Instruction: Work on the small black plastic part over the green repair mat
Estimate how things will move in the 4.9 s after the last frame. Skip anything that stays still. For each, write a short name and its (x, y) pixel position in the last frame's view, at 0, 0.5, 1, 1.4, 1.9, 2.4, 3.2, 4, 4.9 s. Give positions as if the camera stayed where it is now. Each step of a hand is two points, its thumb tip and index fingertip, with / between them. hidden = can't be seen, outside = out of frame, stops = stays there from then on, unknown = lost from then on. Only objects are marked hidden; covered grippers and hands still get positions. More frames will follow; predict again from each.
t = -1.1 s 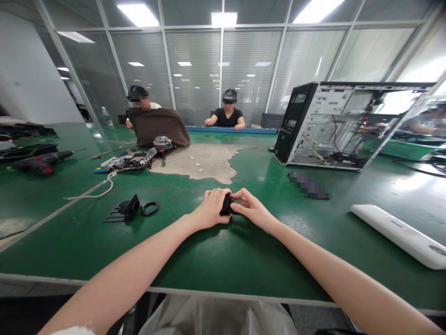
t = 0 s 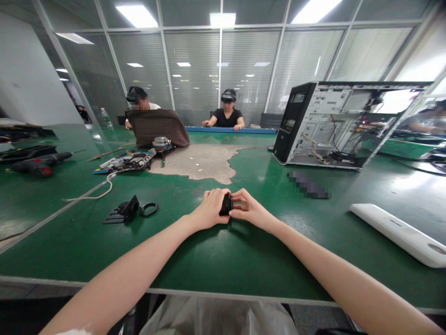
right hand: (232, 213)/(233, 199) (231, 208)/(232, 199) (230, 207)/(233, 198) (232, 207)/(233, 201) (231, 211)/(233, 200) (231, 207)/(232, 198) (232, 210)/(234, 201) (231, 203)/(232, 199) (231, 210)/(233, 200)

